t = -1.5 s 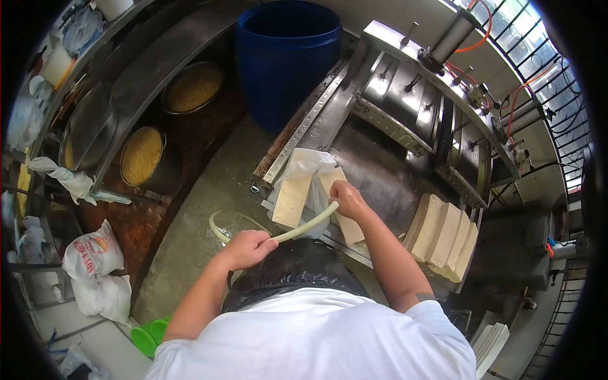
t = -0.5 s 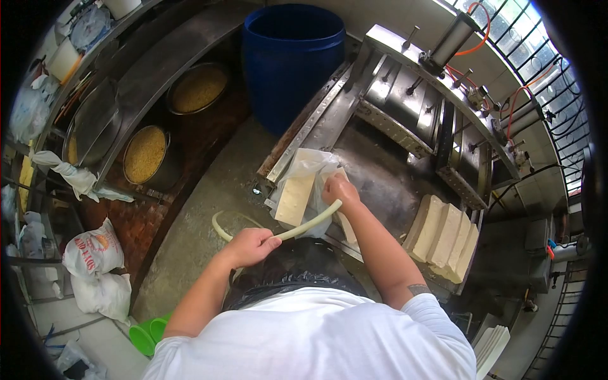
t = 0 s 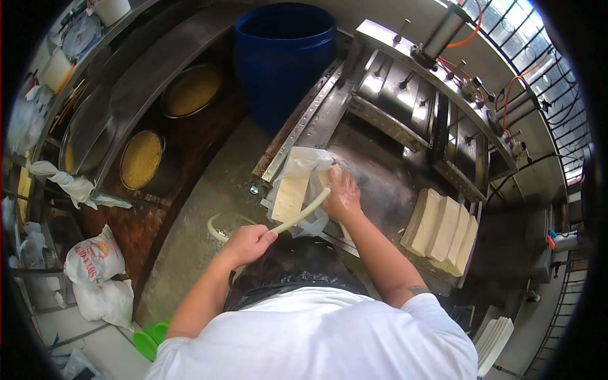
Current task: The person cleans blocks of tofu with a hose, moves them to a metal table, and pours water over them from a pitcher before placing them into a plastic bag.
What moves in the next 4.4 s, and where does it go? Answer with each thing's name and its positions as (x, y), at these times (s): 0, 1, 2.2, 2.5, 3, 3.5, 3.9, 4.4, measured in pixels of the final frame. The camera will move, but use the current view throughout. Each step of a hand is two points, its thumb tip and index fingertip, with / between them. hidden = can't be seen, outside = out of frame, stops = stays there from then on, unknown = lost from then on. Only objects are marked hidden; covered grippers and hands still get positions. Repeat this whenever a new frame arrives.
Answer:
pale yellow water hose: (290, 224) (324, 229) (327, 228) (321, 221) (326, 232) (332, 240) (330, 243) (327, 246)
long tofu block: (337, 202) (355, 200) (360, 203) (367, 200) (362, 190) (361, 195) (361, 193) (357, 196)
left hand: (277, 235)/(266, 241) (305, 237)/(292, 242) (308, 233)/(296, 237) (303, 229)/(290, 234) (308, 236)/(293, 239) (313, 244)/(300, 245) (313, 246)/(300, 247) (311, 249)/(297, 249)
right hand: (325, 196)/(335, 169) (337, 179)/(347, 158) (352, 179)/(366, 161) (354, 202)/(369, 181) (359, 218)/(372, 196) (381, 220)/(381, 227) (371, 221)/(365, 229) (362, 220)/(359, 231)

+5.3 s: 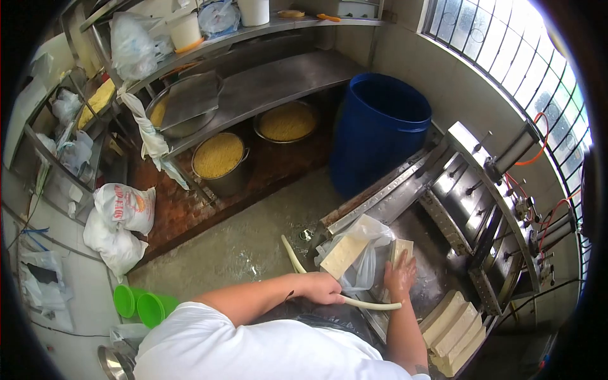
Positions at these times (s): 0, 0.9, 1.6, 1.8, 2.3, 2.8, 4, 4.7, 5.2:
pale yellow water hose: (358, 303) (358, 295) (362, 295) (358, 295) (388, 296) (373, 280) (338, 279) (374, 274) (365, 297)
long tofu block: (398, 271) (404, 277) (395, 279) (402, 282) (455, 293) (450, 313) stops
long tofu block: (347, 250) (347, 250) (347, 250) (347, 250) (347, 250) (347, 250) (401, 295) (402, 282) (406, 284)
left hand: (344, 299)/(330, 296) (341, 292)/(327, 292) (351, 294)/(338, 292) (344, 293)/(331, 291) (374, 295)/(360, 295) (359, 281)/(344, 282) (323, 280)/(312, 281) (360, 278)/(348, 279) (351, 293)/(337, 291)
right hand: (391, 263)/(407, 248) (413, 292)/(408, 281) (397, 265)/(412, 251) (390, 294)/(409, 282) (449, 307)/(462, 301) (406, 298)/(419, 290) (401, 306)/(402, 297) (404, 250)/(419, 241) (392, 294)/(413, 285)

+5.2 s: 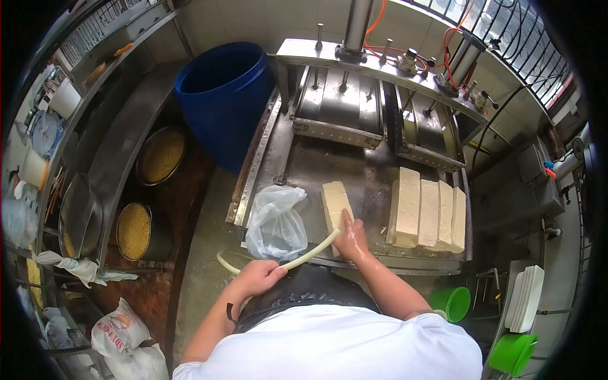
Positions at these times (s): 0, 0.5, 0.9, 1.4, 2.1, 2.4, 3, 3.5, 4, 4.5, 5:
pale yellow water hose: (302, 259) (292, 258) (284, 257) (288, 262) (296, 260) (286, 262) (290, 261) (289, 263) (295, 258) (291, 255) (300, 256)
left hand: (284, 268)/(276, 273) (277, 268)/(271, 273) (271, 267)/(265, 273) (274, 273)/(266, 277) (279, 269)/(272, 273) (270, 271)/(263, 276) (274, 272)/(266, 277) (275, 273)/(268, 276) (280, 268)/(271, 273) (276, 265)/(270, 270) (282, 266)/(274, 271)
right hand: (332, 233)/(347, 209) (338, 230)/(347, 210) (306, 192)/(310, 183) (327, 239)/(335, 211) (321, 212)/(334, 188) (312, 189)/(320, 168) (313, 197)/(317, 174) (330, 238)/(344, 211) (342, 235)/(356, 214) (322, 199)/(325, 177) (319, 192)/(331, 171)

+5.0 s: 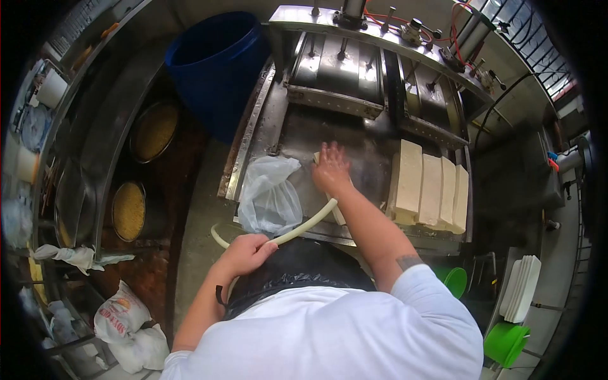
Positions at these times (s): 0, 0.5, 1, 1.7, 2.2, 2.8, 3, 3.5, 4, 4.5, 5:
pale yellow water hose: (294, 233) (289, 227) (291, 229) (275, 227) (304, 209) (345, 218) (312, 221) (228, 239) (250, 245) (290, 263) (327, 272)
long tofu block: (334, 188) (333, 178) (336, 188) (328, 171) (358, 178) (437, 185) stops
translucent plastic bag: (270, 195) (270, 195) (270, 195) (270, 195) (270, 195) (270, 195) (270, 195) (260, 197) (327, 224) (381, 242) (382, 265)
left hand: (274, 244)/(266, 249) (271, 242)/(262, 247) (274, 242)/(266, 246) (261, 241)/(256, 249) (285, 223)/(278, 230) (328, 230)/(324, 233) (290, 237)/(287, 239) (217, 260)/(221, 263) (232, 260)/(232, 262) (270, 275)/(268, 275) (310, 287)/(301, 287)
right hand: (314, 163)/(327, 141) (332, 201)/(341, 175) (343, 207)/(355, 189) (326, 198)/(329, 170) (377, 195)/(371, 176) (391, 214)/(396, 205) (321, 244)/(325, 232) (244, 220)/(248, 177) (334, 242)/(328, 230) (394, 252)/(395, 240) (399, 281)/(400, 277)

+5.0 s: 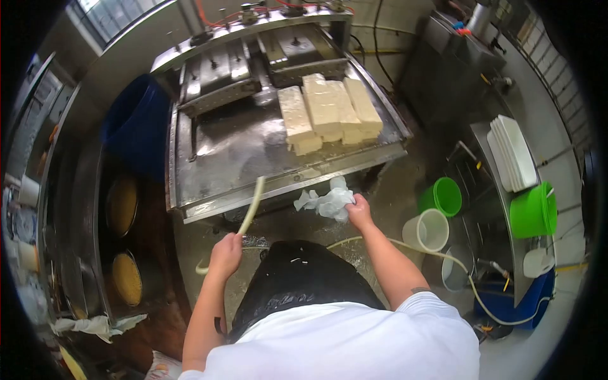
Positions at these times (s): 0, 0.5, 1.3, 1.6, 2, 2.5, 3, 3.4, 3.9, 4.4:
pale yellow water hose: (250, 215) (277, 274) (194, 378) (182, 377) outside outside outside outside outside outside
translucent plastic bag: (329, 200) (337, 241) (184, 337) (164, 341) (139, 365) outside outside outside outside hidden
white sack with red print: (165, 368) (165, 368) (165, 368) (165, 368) (165, 368) (165, 368) (165, 368) (167, 371) (166, 369) outside
left hand: (239, 233)/(238, 240) (267, 290)/(265, 295) outside outside outside outside outside outside outside outside
right hand: (348, 202)/(347, 199) (341, 242)/(338, 230) (176, 329)/(171, 324) (155, 338)/(154, 338) (129, 359)/(132, 363) outside outside outside outside outside

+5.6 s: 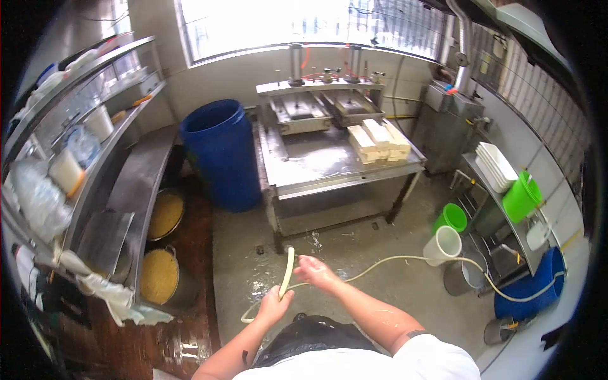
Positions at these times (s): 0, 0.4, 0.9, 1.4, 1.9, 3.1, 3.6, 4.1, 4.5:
pale yellow water hose: (286, 281) (303, 274) (338, 294) (414, 285) (453, 269) (487, 269) (486, 271) (497, 270) (509, 286)
white cut-open plastic jug: (538, 234) (538, 234) (538, 234) (538, 234) (538, 234) (538, 234) (538, 234) (566, 237) (546, 276)
left hand: (293, 292)/(286, 294) (287, 258)/(287, 257) (348, 234)/(348, 242) (404, 293)/(397, 300) (450, 271)/(443, 271) (485, 275)/(480, 273) (487, 280)/(482, 279) (501, 274)/(495, 282) (513, 286)/(507, 300)
right hand: (300, 258)/(298, 257) (306, 238)/(312, 216) (344, 256)/(350, 238) (435, 258)/(437, 251) (472, 301)/(467, 302) (520, 323)/(519, 325) (551, 229)/(553, 227) (574, 233)/(574, 234) (547, 274)/(548, 270)

